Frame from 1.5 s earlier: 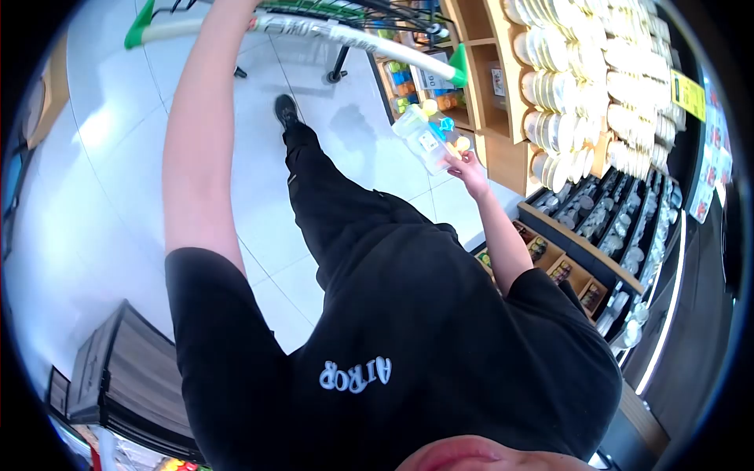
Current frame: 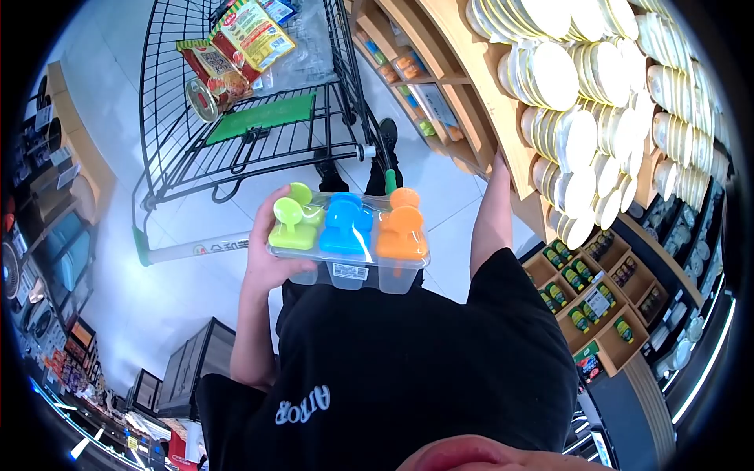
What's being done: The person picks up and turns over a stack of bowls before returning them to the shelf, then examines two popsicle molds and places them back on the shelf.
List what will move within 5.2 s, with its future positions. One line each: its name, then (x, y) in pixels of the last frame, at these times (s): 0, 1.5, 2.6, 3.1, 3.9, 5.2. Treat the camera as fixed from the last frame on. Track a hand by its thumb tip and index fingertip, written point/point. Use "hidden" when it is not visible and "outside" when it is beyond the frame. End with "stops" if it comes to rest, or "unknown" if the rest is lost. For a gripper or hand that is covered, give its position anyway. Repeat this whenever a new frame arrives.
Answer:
clear popsicle mold with colorful handles: (349, 239) (346, 249) (376, 226) (352, 223) (365, 216) (347, 283)
clear popsicle mold with colorful handles: hidden (480, 123) (519, 260) (488, 263) (493, 262) (431, 368)
left hand: (318, 271)/(284, 186) (318, 273)/(282, 192) (338, 238)/(314, 150) (310, 235)/(285, 141) (324, 230)/(299, 136) (353, 288)/(400, 246)
right hand: (528, 146)/(521, 131) (485, 140)/(502, 135) (561, 279)/(556, 256) (550, 269)/(538, 242) (549, 268)/(540, 243) (518, 365)/(484, 290)

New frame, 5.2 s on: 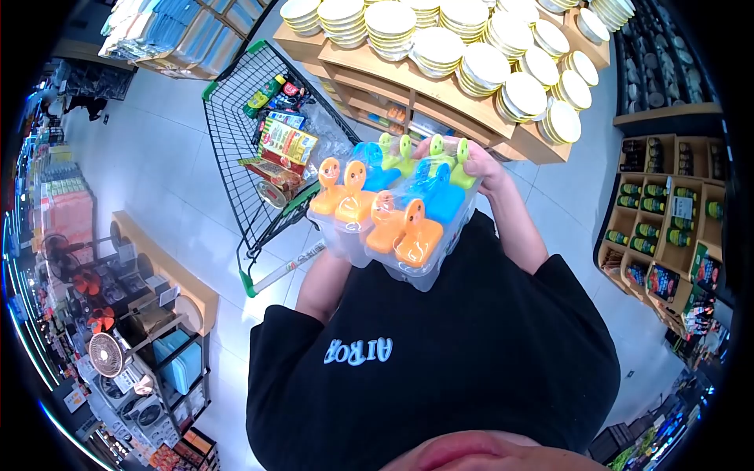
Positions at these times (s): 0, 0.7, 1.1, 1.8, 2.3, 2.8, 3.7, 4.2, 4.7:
clear popsicle mold with colorful handles: (357, 194) (364, 186) (378, 167) (383, 147) (372, 142) (375, 147) (391, 135) (354, 163) (350, 173)
clear popsicle mold with colorful handles: (424, 215) (430, 212) (417, 194) (420, 188) (426, 196) (451, 188) (436, 174) (464, 144) (451, 124)
left hand: (356, 189)/(378, 166) (329, 176)/(359, 171) (326, 159)/(365, 160) (352, 160)/(369, 142) (346, 179)/(344, 129) (351, 179)/(345, 137) (358, 142)/(367, 125) (314, 178)/(318, 163) (315, 185)/(318, 171)
right hand: (467, 167)/(423, 151) (474, 171)/(449, 154) (453, 164)/(440, 150) (468, 202)/(452, 146) (470, 214)/(459, 157) (488, 207)/(485, 146) (472, 172)/(468, 144) (473, 162)/(488, 148) (463, 131)/(472, 121)

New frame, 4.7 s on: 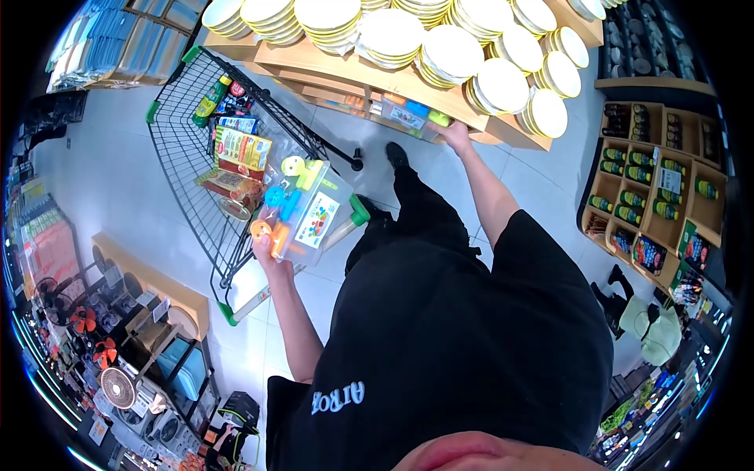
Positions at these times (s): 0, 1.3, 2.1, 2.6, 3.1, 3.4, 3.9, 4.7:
clear popsicle mold with colorful handles: (300, 208) (312, 208) (315, 203) (303, 213) (301, 213) (304, 211) (311, 215) (314, 214)
clear popsicle mold with colorful handles: (415, 115) hidden hidden (424, 94) (413, 131) (416, 127) (416, 127) hidden
left hand: (264, 236)/(267, 209) (271, 233)/(275, 213) (273, 226)/(279, 204) (264, 239)/(275, 214) (265, 237)/(277, 209) (265, 239)/(279, 210) (269, 242)/(278, 215) (270, 243)/(280, 217)
right hand: (429, 124)/(438, 110) (441, 102)/(455, 91) (443, 101)/(455, 91) (435, 107)/(443, 98) (418, 158)/(434, 140) (415, 151)/(440, 138) (409, 152)/(437, 141) (415, 101)/(440, 97)

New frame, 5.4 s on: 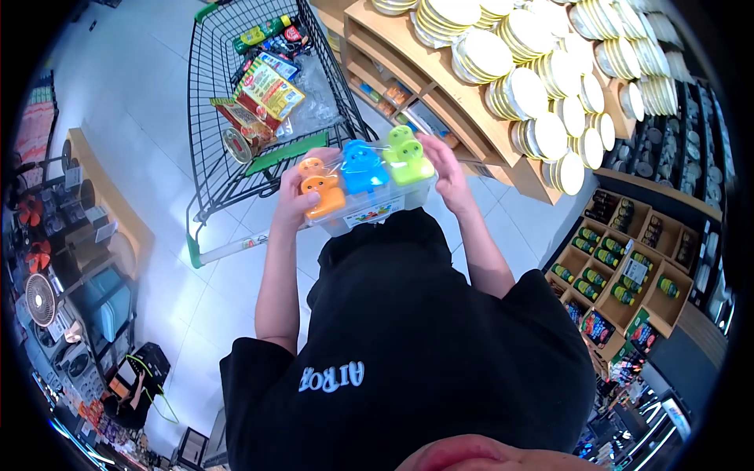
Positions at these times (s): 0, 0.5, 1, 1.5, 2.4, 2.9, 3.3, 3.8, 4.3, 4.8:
clear popsicle mold with colorful handles: (365, 180) (372, 190) (469, 149) (400, 95) (399, 69) hidden hidden hidden hidden hidden
black wire shopping cart with green trim: (273, 120) (273, 120) (273, 120) (271, 108) (272, 100) (267, 100) (267, 93) (255, 99) (262, 77) (257, 82)
left hand: (314, 191)/(327, 152) (305, 178)/(325, 148) (304, 207)/(297, 199) (313, 219)/(296, 225) (308, 213)/(295, 222) (308, 209)/(296, 219) (312, 202)/(302, 209) (276, 134)/(283, 136) (300, 121)/(298, 114) (295, 126)/(295, 122)
right hand: (432, 177)/(424, 134) (419, 196)/(424, 146) (480, 181)/(502, 158) (397, 119)/(427, 108) (390, 72)/(421, 69) (391, 67)/(407, 70) (375, 72)/(378, 78) (333, 131)/(344, 109) (329, 133)/(339, 124) (329, 133)/(335, 121)

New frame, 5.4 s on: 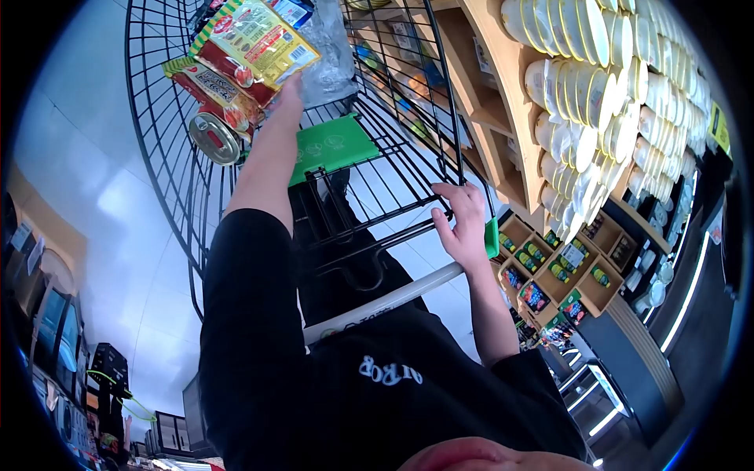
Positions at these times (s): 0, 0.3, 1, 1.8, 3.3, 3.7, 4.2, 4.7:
clear popsicle mold with colorful handles: hidden hidden hidden hidden (602, 318) (568, 364) (573, 339) (569, 340)
black wire shopping cart with green trim: (295, 112) (315, 109) (329, 112) (338, 109) (434, 205) stops
yellow and red sausage packet: (254, 47) (254, 47) (245, 41) (212, 47) (313, 71) stops
red and orange sausage packet: (213, 91) (213, 91) (204, 90) (210, 73) (254, 83) stops
left hand: (265, 102)/(292, 82) (273, 96)/(293, 81) (284, 94)/(285, 86) (274, 89)/(290, 78) (539, 348)/(536, 303) (554, 413)/(562, 344) (574, 365)/(565, 308) (564, 362)/(563, 311)
right hand: (435, 211)/(440, 193) (437, 209)/(443, 191) (441, 211)/(447, 196) (441, 211)/(450, 197) (566, 375)/(605, 305) (602, 356)/(599, 314) (605, 340)/(601, 294) (599, 344)/(596, 299)

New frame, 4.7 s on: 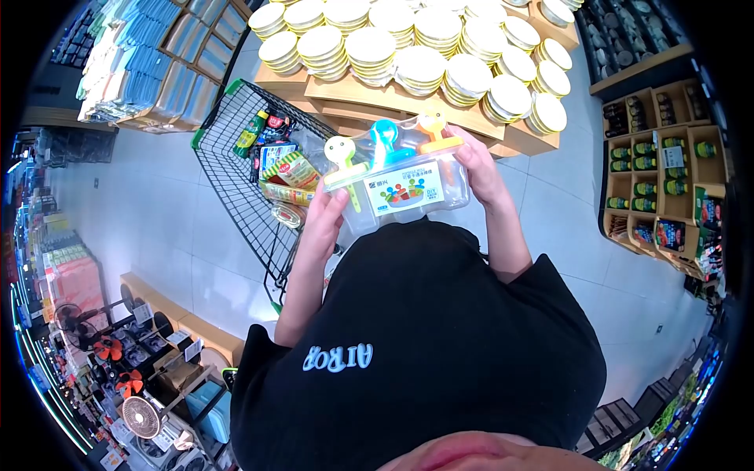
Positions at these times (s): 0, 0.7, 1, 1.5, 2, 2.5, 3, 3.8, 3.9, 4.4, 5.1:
clear popsicle mold with colorful handles: (396, 175) (396, 185) (391, 188) (420, 202) (367, 200) (433, 139) (386, 132) (350, 110) (352, 108) (348, 109) (354, 105)
black wire shopping cart with green trim: (273, 174) (273, 174) (273, 174) (273, 174) (273, 174) (291, 187) (289, 183) (290, 184) (289, 185) (290, 186) (293, 204)
left hand: (344, 187)/(344, 167) (356, 207)/(336, 172) (373, 229)/(325, 176) (407, 290)/(370, 210) (369, 248)/(313, 198) (345, 244)/(339, 239) (331, 254)/(327, 250) (320, 260)/(315, 258) stops
right hand: (459, 146)/(432, 128) (460, 173)/(441, 134) (443, 207)/(437, 140) (434, 161)/(402, 158) (413, 181)/(395, 169) (450, 164)/(464, 140) (392, 151)/(412, 130) (344, 126)/(374, 114) (342, 122)/(374, 112) (335, 117)/(364, 111) (350, 120)/(375, 105)

